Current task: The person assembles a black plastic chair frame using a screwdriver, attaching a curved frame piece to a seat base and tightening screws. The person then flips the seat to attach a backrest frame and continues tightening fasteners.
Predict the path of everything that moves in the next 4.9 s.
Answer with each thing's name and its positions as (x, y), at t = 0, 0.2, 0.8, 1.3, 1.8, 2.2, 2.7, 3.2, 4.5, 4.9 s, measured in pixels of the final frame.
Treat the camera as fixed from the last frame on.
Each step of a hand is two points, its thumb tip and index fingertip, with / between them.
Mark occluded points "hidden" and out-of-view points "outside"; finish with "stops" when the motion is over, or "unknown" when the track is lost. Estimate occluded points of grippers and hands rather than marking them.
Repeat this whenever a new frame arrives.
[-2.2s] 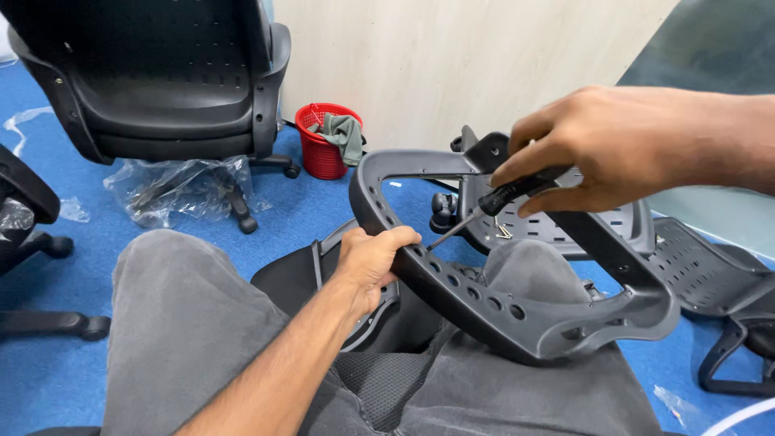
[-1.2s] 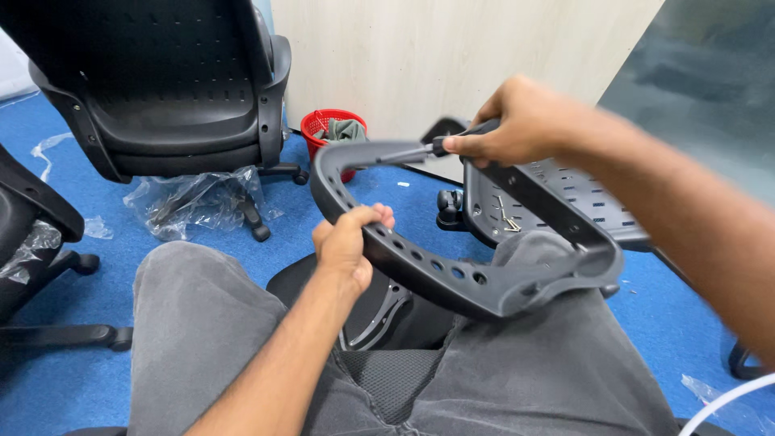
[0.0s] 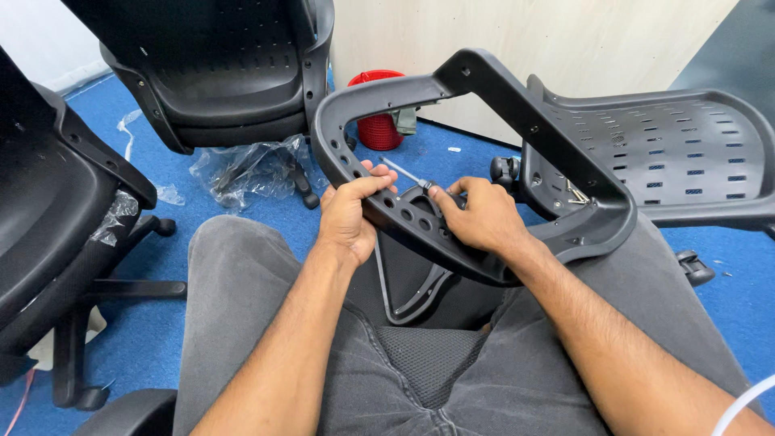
black plastic armrest frame: (475, 170) (474, 176) (462, 175) (468, 175) (470, 178) (473, 179) (471, 174) (467, 177) (466, 189) (422, 186)
black-handled screwdriver: (426, 185) (428, 181) (417, 185) (417, 193) (417, 196) (436, 186) (435, 194) (429, 220) (457, 157) (458, 169)
left hand: (384, 176)/(368, 162) (383, 176)/(361, 157) (339, 162)/(333, 155) (338, 171)/(334, 158) (344, 178)/(338, 160) (347, 182)/(342, 167) (346, 172)/(337, 156) (344, 169)/(338, 157) (354, 167)/(334, 167) (358, 191)/(346, 173)
right hand: (432, 195)/(451, 203) (429, 196)/(454, 203) (417, 199)/(437, 203) (419, 209)/(438, 208) (419, 212)/(439, 212) (434, 199)/(454, 207) (447, 213)/(461, 197) (411, 210)/(432, 220) (411, 122)/(400, 129) (408, 134)/(399, 138)

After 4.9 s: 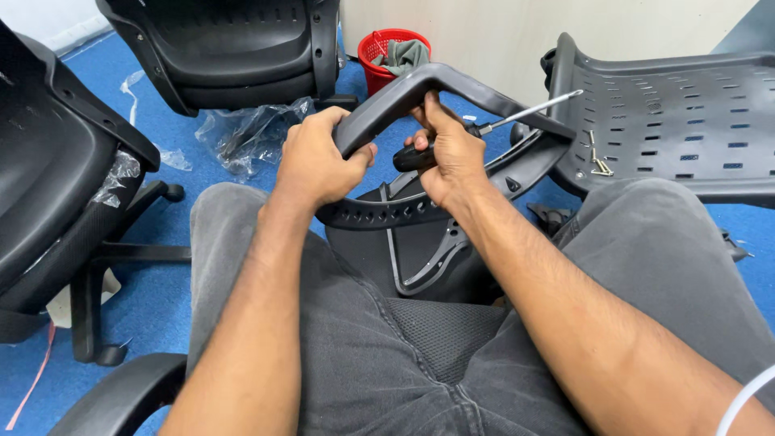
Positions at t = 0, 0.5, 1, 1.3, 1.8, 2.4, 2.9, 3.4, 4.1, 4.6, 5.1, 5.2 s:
black plastic armrest frame: (442, 148) (406, 170) (421, 201) (403, 207) (412, 229) (412, 230) (402, 211) (377, 182) (392, 186) (380, 195) stops
black-handled screwdriver: (482, 130) (465, 133) (587, 139) (660, 137) (646, 149) (616, 144) (501, 151) (406, 130) (361, 151) (358, 163) (368, 165) (367, 165)
left hand: (373, 152)/(359, 132) (365, 169)/(364, 161) (403, 198)/(389, 177) (400, 197)/(378, 186) (416, 228)/(400, 217) (418, 226)/(407, 215) (396, 195)/(382, 187) (327, 188)/(326, 175) (327, 199)/(332, 182) (338, 205)/(338, 186) (340, 196)/(342, 184) (342, 196)/(342, 186)
right hand: (429, 89)/(418, 95) (405, 116)/(397, 123) (540, 144)/(546, 152) (618, 151)/(623, 154) (619, 174)/(644, 183) (602, 157)/(622, 153) (470, 165)/(477, 173) (377, 151)/(377, 155) (332, 181)/(332, 184) (336, 192)/(338, 194) stops

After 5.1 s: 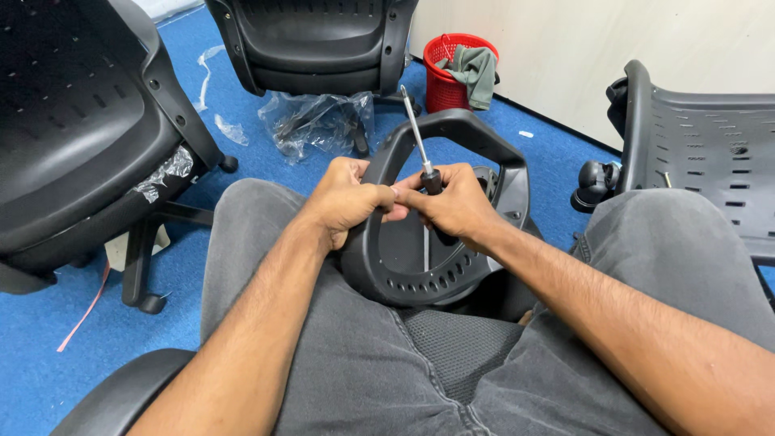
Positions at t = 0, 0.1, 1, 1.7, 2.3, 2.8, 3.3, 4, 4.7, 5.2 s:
black plastic armrest frame: (434, 206) (433, 207) (429, 213) (438, 215) (433, 218) (390, 195) (408, 173) (422, 180) (423, 184) (419, 189)
black-handled screwdriver: (429, 172) (428, 172) (433, 181) (443, 182) (450, 179) (443, 179) (467, 167) (462, 176) (466, 180) (460, 188)
left hand: (397, 199)/(400, 188) (399, 199)/(400, 190) (408, 197)/(403, 189) (416, 196)/(402, 187) (422, 198)/(412, 195) (355, 185)/(359, 186) (367, 173)/(368, 165) (380, 176)/(384, 170) (385, 178)/(385, 169) (387, 182)/(387, 174)
right hand: (394, 193)/(395, 196) (394, 195)/(394, 198) (404, 198)/(404, 206) (416, 197)/(422, 206) (423, 199)/(424, 208) (471, 198)/(451, 177) (502, 176)/(488, 157) (491, 186)/(479, 168) (493, 187)/(481, 172) (483, 189)/(480, 191)

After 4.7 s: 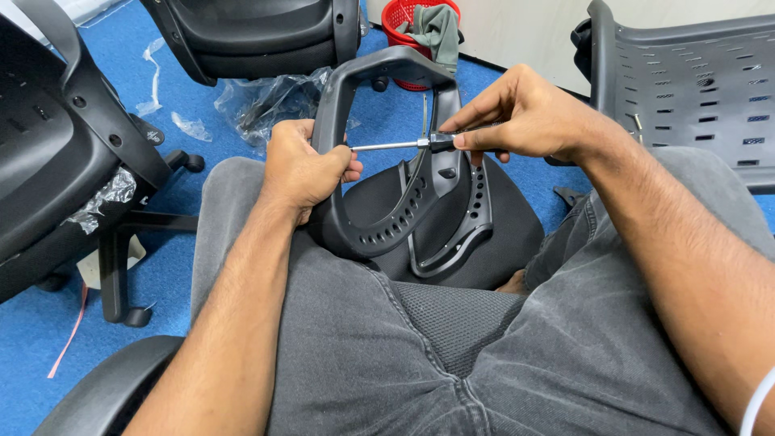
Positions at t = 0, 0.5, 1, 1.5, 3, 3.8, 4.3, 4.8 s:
black-handled screwdriver: (430, 143) (427, 152) (422, 150) (434, 160) (414, 152) (416, 135) stops
left hand: (344, 151)/(344, 141) (348, 155)/(348, 147) (348, 158)/(345, 150) (357, 158)/(357, 151) (342, 152)/(339, 147) stops
right hand: (459, 146)/(444, 132) (449, 151)/(448, 153) (449, 111)/(444, 140) (453, 153)/(469, 172) (443, 128)/(453, 161) (443, 115)/(456, 133) (447, 137)/(450, 129) (441, 144)/(442, 124)

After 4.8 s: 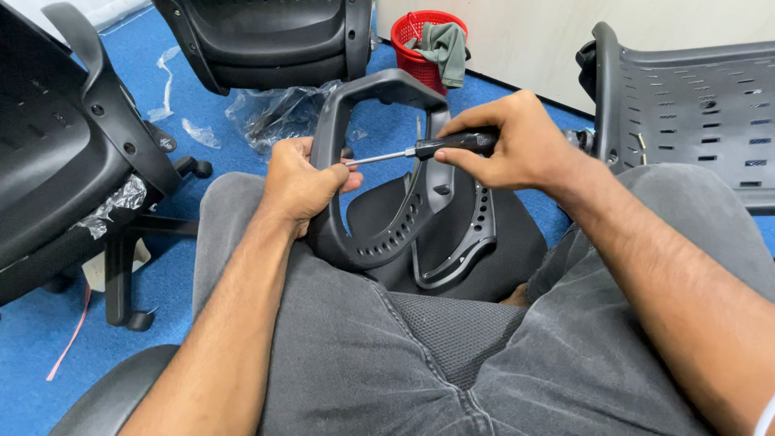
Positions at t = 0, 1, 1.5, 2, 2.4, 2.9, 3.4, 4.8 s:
black plastic armrest frame: (381, 170) (376, 183) (398, 203) (403, 202) (399, 202) (400, 202) (396, 204) (389, 105)
black-handled screwdriver: (418, 150) (546, 128) (679, 153) (681, 150) (723, 168) (676, 149) (694, 144) (472, 168)
left hand: (345, 169)/(348, 158) (362, 166)/(353, 171) (411, 167)/(371, 165) (413, 173)/(391, 175) (407, 172)/(385, 173) (408, 174)/(387, 175) (403, 176)/(377, 171) (317, 114)/(325, 101)
right hand: (445, 159)/(446, 139) (548, 153)/(549, 165) (654, 177)/(670, 185) (646, 177)/(676, 187) (667, 177)/(670, 182) (652, 178)/(684, 186) (649, 161)/(669, 169) (463, 140)/(450, 144)

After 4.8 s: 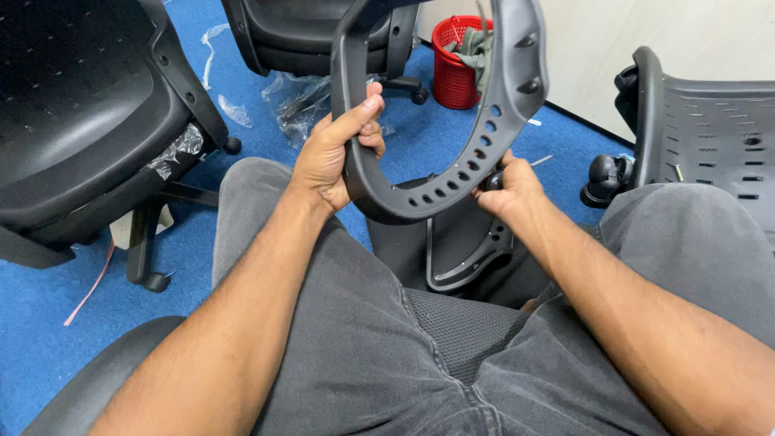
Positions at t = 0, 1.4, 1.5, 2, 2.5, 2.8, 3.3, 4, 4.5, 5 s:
black plastic armrest frame: (436, 103) (448, 146) (446, 145) (440, 145) (435, 141) (460, 142) (468, 154) (471, 169) (474, 168) (477, 161)
black-handled screwdriver: (506, 176) (582, 98) (581, 99) (570, 99) (609, 62) (529, 46) (540, 52) (547, 73) (561, 78) (526, 74)
left hand: (373, 102)/(379, 91) (350, 64)/(390, 62) (357, 58)/(395, 59) (375, 80)/(395, 44) (393, 90)/(402, 44) (470, 90)/(456, 81) (484, 98)/(475, 90) (494, 104)/(480, 94) (505, 99)/(483, 91) (497, 109)/(481, 96)
right hand: (501, 147)/(487, 149) (546, 111)/(538, 126) (545, 113)/(538, 125) (536, 120)/(529, 128) (554, 84)/(557, 95) (484, 75)/(485, 86) (491, 70)/(489, 76) (501, 76)/(499, 83) (508, 76)/(508, 84) (502, 83)/(500, 101)

